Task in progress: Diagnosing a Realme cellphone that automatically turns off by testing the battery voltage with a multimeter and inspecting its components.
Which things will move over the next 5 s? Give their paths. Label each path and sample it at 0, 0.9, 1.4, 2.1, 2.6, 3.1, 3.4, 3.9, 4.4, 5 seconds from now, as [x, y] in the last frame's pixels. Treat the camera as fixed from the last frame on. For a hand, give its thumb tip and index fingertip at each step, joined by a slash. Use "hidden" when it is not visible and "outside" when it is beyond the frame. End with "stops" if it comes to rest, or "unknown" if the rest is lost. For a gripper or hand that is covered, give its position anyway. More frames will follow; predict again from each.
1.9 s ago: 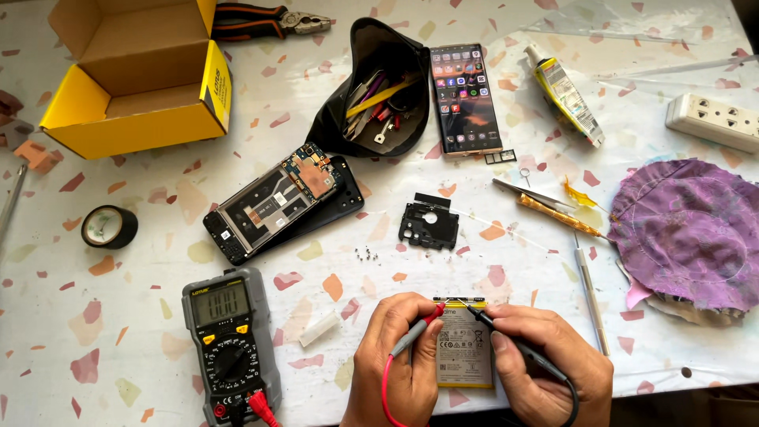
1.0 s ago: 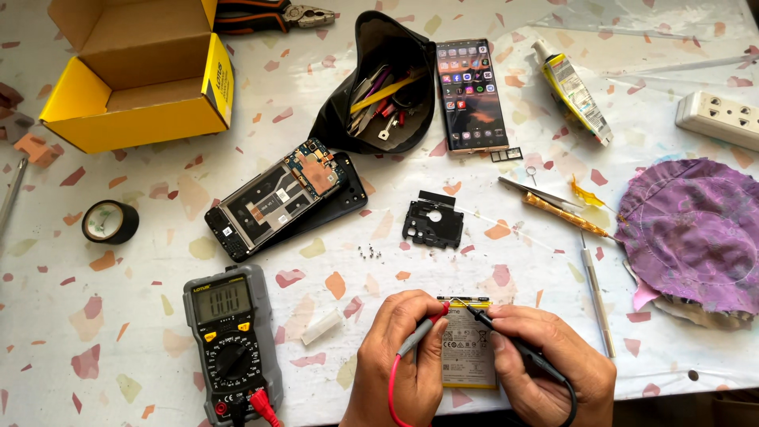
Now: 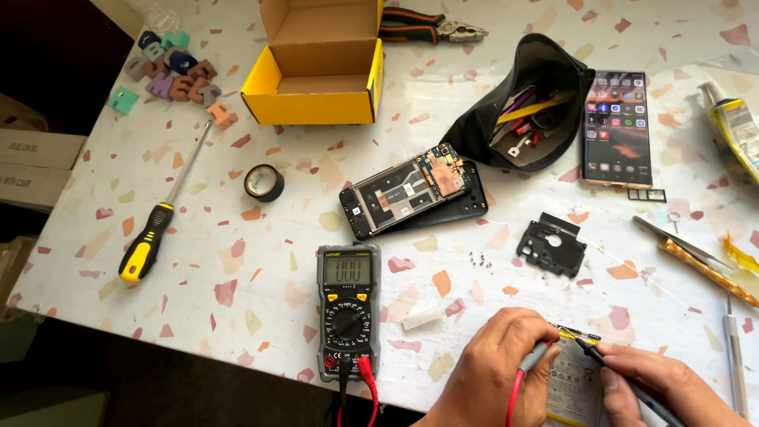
red multimeter probe: [537, 352] [533, 346] [529, 338] [530, 336] [530, 336] [533, 337] [537, 342] stops
black multimeter probe: [626, 381] [623, 378] [630, 382] [637, 384] [637, 382] [636, 382] [635, 385] [636, 389] [657, 392] [654, 394]
right hand: [605, 377]/[601, 353] [597, 366]/[603, 357] [602, 367]/[604, 357] [606, 367]/[611, 358] [607, 367]/[611, 361] [606, 368]/[610, 359] [606, 368]/[608, 354] [602, 363]/[605, 356] [630, 364]/[634, 366] [626, 364]/[628, 366]

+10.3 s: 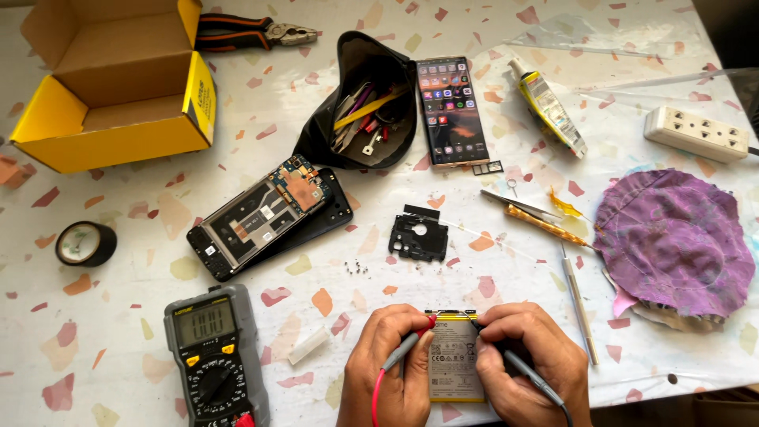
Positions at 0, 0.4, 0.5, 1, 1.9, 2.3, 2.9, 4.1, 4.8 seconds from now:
black multimeter probe: [514, 359] [512, 356] [512, 355] [509, 355] [509, 355] [508, 355] [508, 352] [501, 352] [496, 353]
right hand: [488, 342]/[484, 341] [489, 334]/[484, 340] [489, 334]/[486, 338] [486, 335]/[483, 339] [481, 339]/[480, 335] [478, 338]/[479, 336] [478, 337]/[480, 333] [472, 342]/[471, 334] [469, 344]/[467, 334]

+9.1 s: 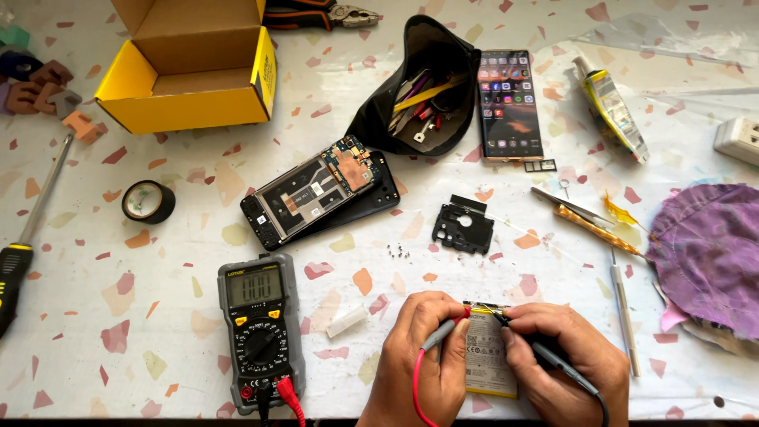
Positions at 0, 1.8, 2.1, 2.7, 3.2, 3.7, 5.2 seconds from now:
red multimeter probe: [445, 329] [491, 395] [486, 402] [484, 406] [470, 419] [467, 402] [469, 403]
black multimeter probe: [537, 348] hidden hidden outside [464, 426] [449, 400] [446, 401]
right hand: [512, 334]/[510, 327] [488, 412]/[479, 369] [488, 417]/[497, 407] outside/[490, 405] outside/[486, 421] [461, 420]/[467, 393] [465, 421]/[469, 395]

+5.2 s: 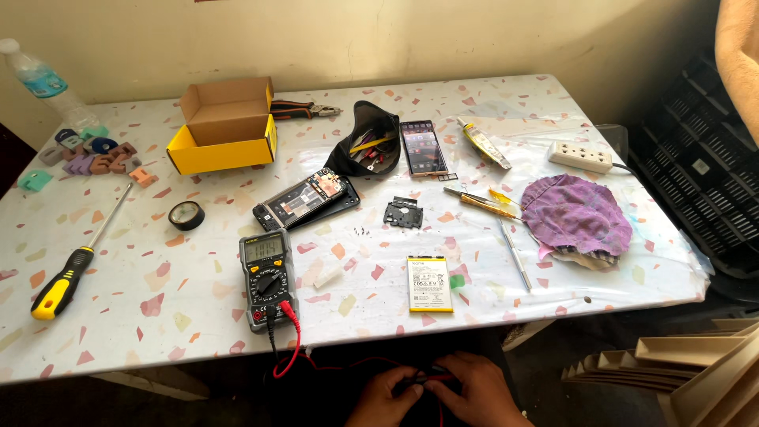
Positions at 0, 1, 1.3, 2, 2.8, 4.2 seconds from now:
red multimeter probe: [434, 377] [435, 377] [437, 381] [438, 384] [431, 382] [452, 213]
black multimeter probe: [415, 380] [420, 378] [422, 380] [426, 378] [418, 379] [432, 243]
left hand: [421, 387]/[426, 375] [419, 389]/[423, 375] [418, 382]/[423, 380] [416, 384]/[423, 378] [411, 384]/[426, 377] [416, 253]/[416, 229]
right hand: [430, 384]/[432, 366] [430, 384]/[434, 370] [433, 388]/[433, 374] [429, 389]/[433, 371] [424, 390]/[426, 373] [430, 232]/[433, 188]

